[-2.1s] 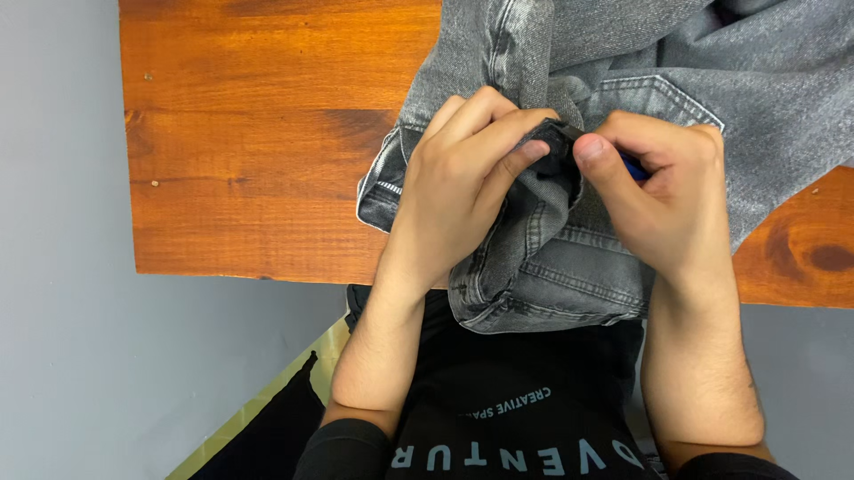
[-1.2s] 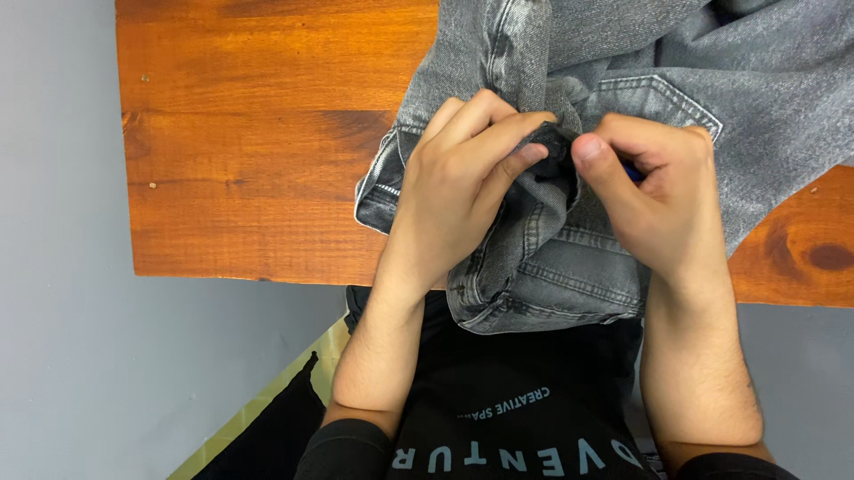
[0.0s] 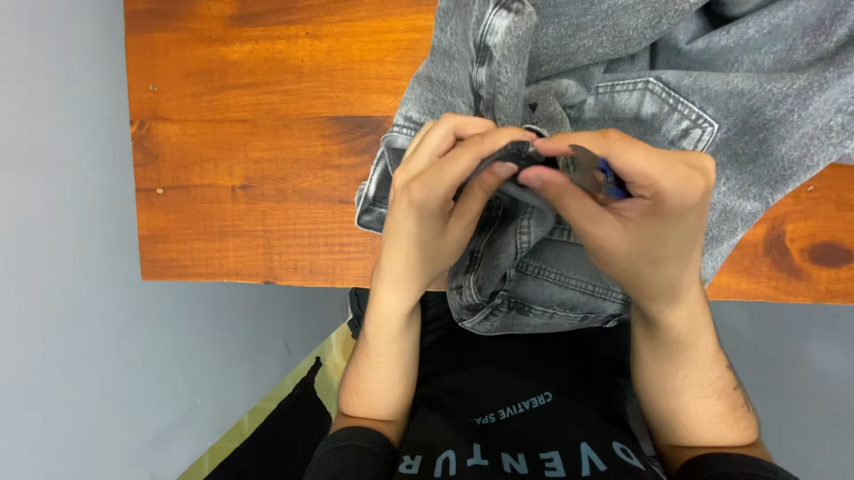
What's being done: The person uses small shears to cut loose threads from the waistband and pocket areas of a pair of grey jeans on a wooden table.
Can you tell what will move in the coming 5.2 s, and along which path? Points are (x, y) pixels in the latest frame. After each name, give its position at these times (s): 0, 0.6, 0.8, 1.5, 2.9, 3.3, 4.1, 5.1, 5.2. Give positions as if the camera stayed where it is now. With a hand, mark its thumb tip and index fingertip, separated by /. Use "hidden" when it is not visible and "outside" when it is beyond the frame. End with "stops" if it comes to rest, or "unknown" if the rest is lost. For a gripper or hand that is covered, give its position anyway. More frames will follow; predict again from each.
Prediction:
small blue-handled thread shears: (603, 176) (625, 144) (603, 152) (587, 164) (532, 182) (487, 175) (616, 185) (534, 207) (512, 206)
left hand: (509, 161)/(529, 143) (509, 163)/(529, 138) (551, 200)/(530, 154) (520, 168)/(529, 127) (431, 177)/(436, 180) (421, 196)/(426, 200) (161, 329)/(173, 338) (422, 176)/(418, 177) (401, 178)/(392, 185)
right hand: (523, 173)/(540, 154) (575, 137)/(578, 154) (564, 133)/(562, 148) (548, 150)/(548, 159) (505, 201)/(540, 166) (472, 194)/(546, 187) (577, 202)/(624, 175) (507, 230)/(535, 203) (502, 220)/(544, 262)

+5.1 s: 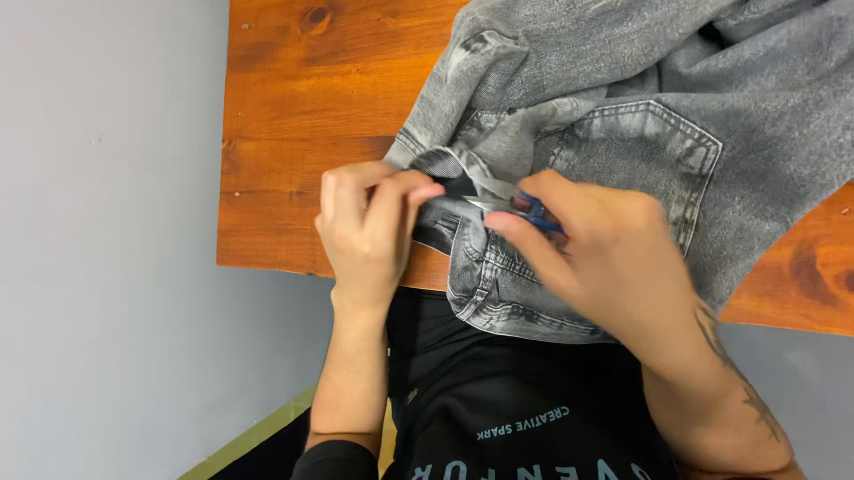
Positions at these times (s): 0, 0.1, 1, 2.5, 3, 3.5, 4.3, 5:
grey denim jeans: (621, 127) (619, 126) (603, 125) (574, 143) (561, 154) stops
small blue-handled thread shears: (523, 212) (504, 210) (503, 167) (512, 183) (476, 247) (488, 232) (488, 221) (499, 244)
left hand: (428, 183)/(425, 183) (408, 183)/(403, 189) (398, 193)/(414, 212) (421, 237)/(425, 240) (423, 238)/(430, 235) (428, 239)/(434, 238) (432, 243)/(437, 243) (430, 252)/(436, 250)
right hand: (497, 230)/(526, 210) (493, 222)/(533, 262) (443, 218)/(458, 143) (481, 169)/(472, 167) (473, 247)/(485, 279) (458, 218)/(504, 264) (454, 210)/(496, 248) (470, 224)/(511, 277)

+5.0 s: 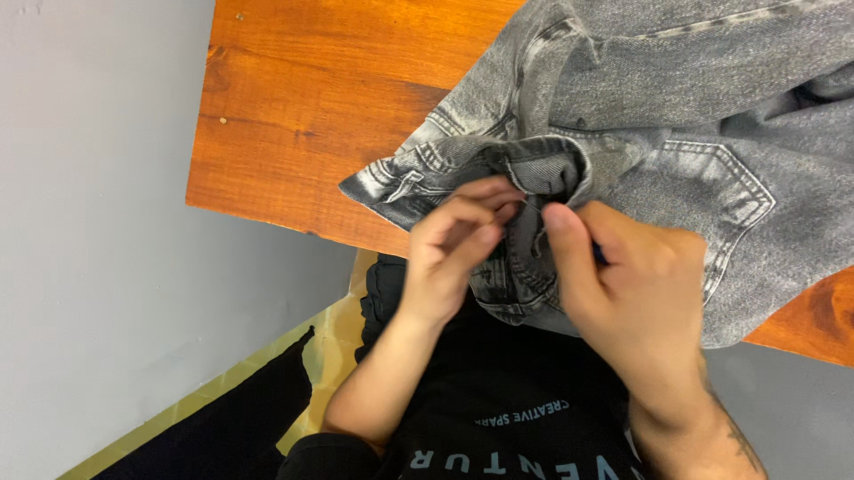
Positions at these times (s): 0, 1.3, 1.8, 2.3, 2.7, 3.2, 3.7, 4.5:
grey denim jeans: (647, 147) (701, 144) (687, 136) (691, 138) (690, 131) (666, 145) (647, 145) (647, 144)
small blue-handled thread shears: (590, 243) (627, 181) (616, 173) (617, 176) (635, 151) (539, 234) (561, 246) (605, 161)
left hand: (494, 237)/(500, 236) (530, 203)/(522, 225) (518, 207)/(511, 184) (498, 198)/(498, 210) (476, 220)/(483, 239) (462, 239)/(468, 252) (475, 261)/(478, 268) (433, 246)/(433, 226)
right hand: (558, 214)/(596, 282) (566, 191)/(629, 223) (561, 184)/(613, 218) (566, 179)/(616, 216) (581, 147)/(617, 190) (541, 240)/(533, 284) (514, 229)/(575, 279) (545, 168)/(577, 202)

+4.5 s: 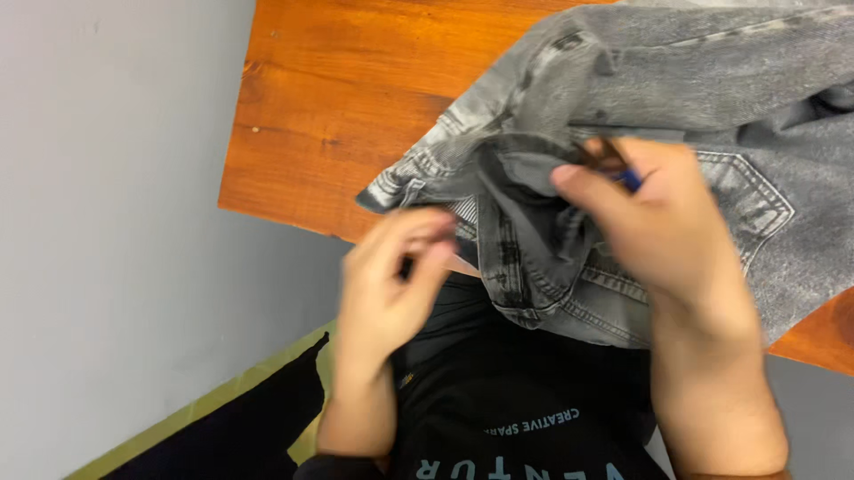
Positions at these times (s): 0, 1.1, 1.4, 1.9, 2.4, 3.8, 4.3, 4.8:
grey denim jeans: (660, 153) (678, 169) (686, 172) (684, 170) (679, 168) (709, 158) (710, 167) (712, 158)
small blue-handled thread shears: (619, 169) (655, 127) (632, 138) (620, 143) (595, 158) (632, 150) (651, 134) (600, 189)
left hand: (450, 249)/(450, 230) (515, 192)/(519, 174) (547, 216)/(506, 175) (517, 203)/(521, 208) (513, 193)/(492, 169) (499, 167)/(524, 138) (516, 177)/(493, 153) (549, 228)/(506, 247)
right hand: (560, 177)/(591, 209) (605, 136)/(665, 198) (579, 147)/(638, 194) (568, 145)/(610, 183) (568, 155)/(598, 192) (601, 155)/(578, 141) (611, 154)/(618, 179) (544, 188)/(544, 183)

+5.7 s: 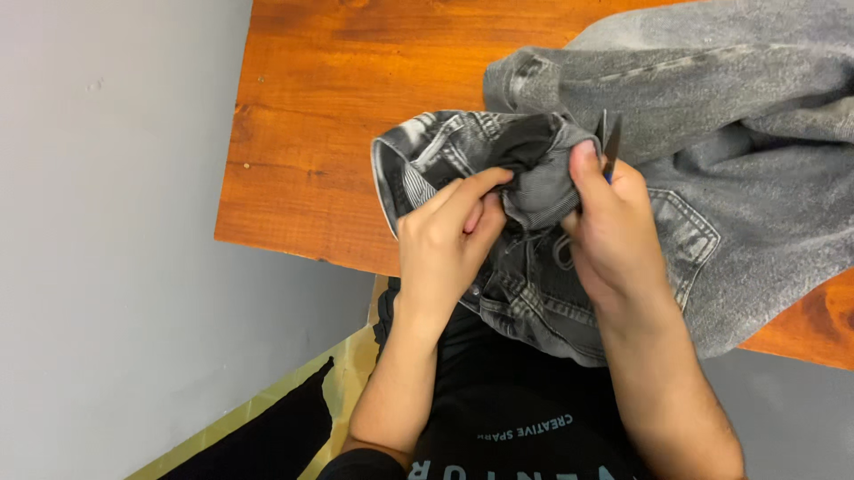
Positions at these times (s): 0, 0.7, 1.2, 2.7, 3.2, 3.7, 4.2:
grey denim jeans: (638, 173) (642, 170) (644, 174) (676, 173) (696, 168) (710, 155) (713, 155)
small blue-handled thread shears: (607, 156) (575, 169) (621, 138) (635, 147) (660, 111) (683, 244) (742, 200)
left hand: (490, 199)/(511, 184) (512, 230)/(508, 220) (486, 215)/(496, 223) (526, 177)/(543, 151) (510, 151)/(571, 144) (560, 165)/(568, 208) (568, 175)/(547, 167)
right hand: (578, 146)/(554, 174) (540, 159)/(525, 166) (569, 145)/(581, 163) (574, 142)/(569, 162) (587, 110)/(596, 148) (609, 214)/(632, 188) (705, 174)/(695, 180)

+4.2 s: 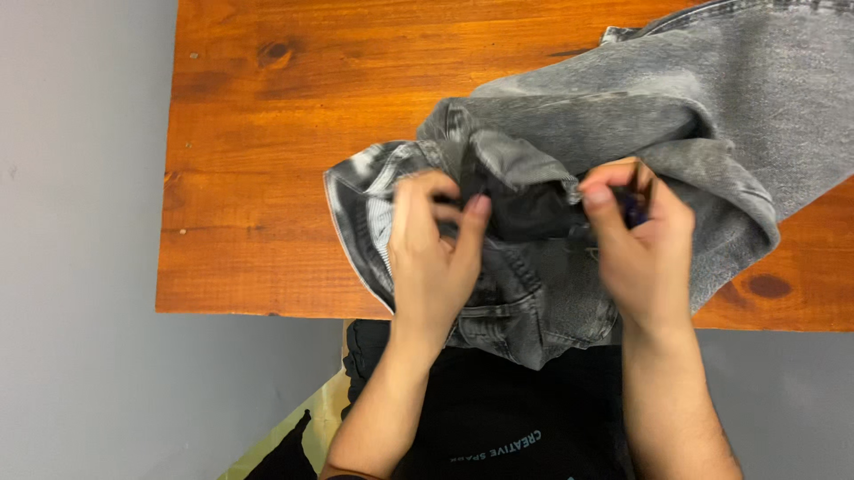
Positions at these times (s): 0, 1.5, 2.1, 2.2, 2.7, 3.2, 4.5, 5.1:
grey denim jeans: (594, 173) (622, 190) (610, 186) (618, 191) (654, 185) (585, 162) (599, 157) (589, 155)
small blue-handled thread shears: (627, 207) (627, 207) (635, 192) (664, 180) (606, 193) (591, 191) stops
left hand: (479, 206)/(460, 200) (537, 196)/(545, 188) (591, 188)/(578, 187) (582, 183)/(572, 181) (555, 127)/(529, 132) (558, 120)/(509, 114) (555, 105)/(515, 97) (556, 107)/(520, 103)
right hand: (594, 188)/(588, 195) (550, 204)/(567, 188) (587, 159)/(594, 165) (613, 152)/(635, 174) (583, 195)/(606, 205) (563, 177)/(578, 206) stops

